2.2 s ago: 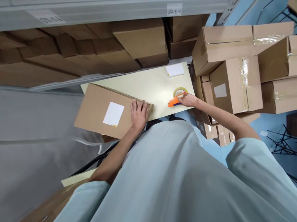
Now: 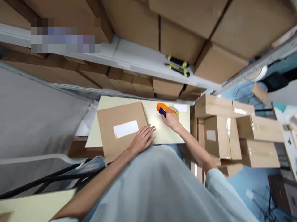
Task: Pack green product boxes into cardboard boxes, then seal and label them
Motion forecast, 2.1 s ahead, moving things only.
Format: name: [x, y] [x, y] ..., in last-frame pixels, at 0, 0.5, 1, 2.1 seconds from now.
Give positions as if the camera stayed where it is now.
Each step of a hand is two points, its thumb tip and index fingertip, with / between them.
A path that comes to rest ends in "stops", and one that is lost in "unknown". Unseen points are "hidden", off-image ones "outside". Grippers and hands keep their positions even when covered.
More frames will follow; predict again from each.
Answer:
sealed cardboard box with white label: [124, 129] [112, 133] [112, 133] [132, 127]
orange and blue tape dispenser: [166, 110] [135, 49] [139, 55] hidden
left hand: [154, 136]/[157, 129] [140, 74]/[138, 57] [136, 107]/[133, 95] [152, 140]/[152, 134]
right hand: [163, 115]/[167, 111] [138, 57]/[141, 57] [140, 58]/[143, 48] [154, 132]/[155, 132]

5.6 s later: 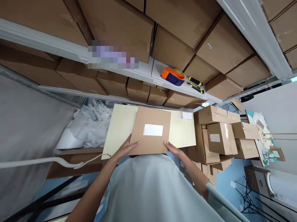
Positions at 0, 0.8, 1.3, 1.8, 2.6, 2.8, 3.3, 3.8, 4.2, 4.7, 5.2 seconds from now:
sealed cardboard box with white label: [151, 131] [164, 130] [171, 134] [204, 163] outside outside outside [261, 217] [260, 207] [244, 178] [239, 173]
left hand: [141, 141]/[139, 134] [146, 144]/[139, 146] [146, 142]/[141, 142] [177, 155]/[174, 147] [214, 201]/[210, 186] [227, 205]/[221, 192] [237, 215]/[230, 204] [246, 219]/[238, 211] [246, 211]/[238, 207] [230, 179]/[227, 178] [227, 176]/[223, 173]
right hand: [164, 141]/[162, 139] [176, 130]/[175, 130] unknown

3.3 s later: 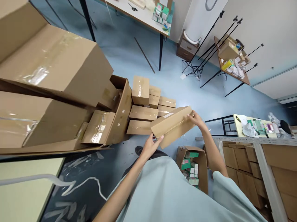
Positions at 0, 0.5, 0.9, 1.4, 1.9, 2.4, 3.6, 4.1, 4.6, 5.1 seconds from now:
sealed cardboard box with white label: [173, 126] [172, 111] [173, 95] [156, 83] [151, 84] [153, 86] hidden hidden hidden hidden
left hand: [163, 136]/[159, 131] [168, 130]/[167, 125] [171, 114]/[170, 114] [156, 99]/[154, 102] [153, 100]/[151, 102] [139, 136]/[139, 140] outside outside [217, 189]/[216, 182] [216, 171]/[215, 167]
right hand: [187, 115]/[188, 113] [186, 98]/[190, 92] [177, 88]/[178, 85] [155, 78]/[155, 77] [152, 83]/[152, 82] [151, 99]/[150, 97] unknown

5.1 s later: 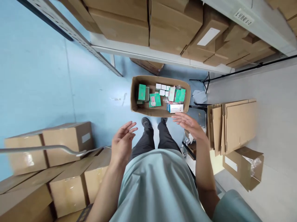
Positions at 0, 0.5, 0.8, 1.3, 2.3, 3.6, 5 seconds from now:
green product box with pink picture: [172, 94] [172, 94] [172, 94] [170, 94] [166, 101] [212, 182] outside
left hand: [136, 134]/[132, 124] [149, 111]/[146, 107] [154, 105]/[154, 103] [163, 101]/[164, 101] [161, 106]/[164, 106] [209, 181]/[211, 179] outside
right hand: [179, 124]/[174, 114] [169, 98]/[166, 96] [166, 94]/[167, 92] [168, 91]/[170, 89] [166, 94]/[167, 91] outside outside

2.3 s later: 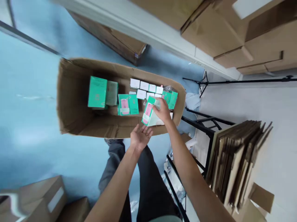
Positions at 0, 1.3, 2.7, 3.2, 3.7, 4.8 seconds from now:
green product box with pink picture: [151, 112] outside outside outside outside outside
left hand: [139, 125]/[145, 123] outside outside outside outside outside
right hand: [152, 104]/[154, 98] outside outside outside outside outside

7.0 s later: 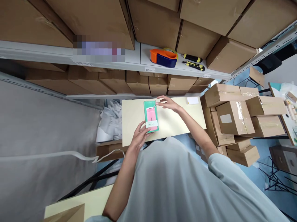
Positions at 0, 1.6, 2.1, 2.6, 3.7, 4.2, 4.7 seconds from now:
green product box with pink picture: [151, 116] [153, 116] [151, 118] [146, 126] [144, 120] [129, 119] [121, 113]
left hand: [150, 127]/[146, 122] [152, 128]/[145, 122] [151, 130]/[144, 124] [147, 129]/[140, 122] [141, 124]/[139, 123] [129, 127]/[128, 128] [126, 121]/[124, 121]
right hand: [154, 105]/[156, 101] [152, 107]/[154, 103] [151, 112]/[153, 106] [154, 131]/[148, 130] unknown

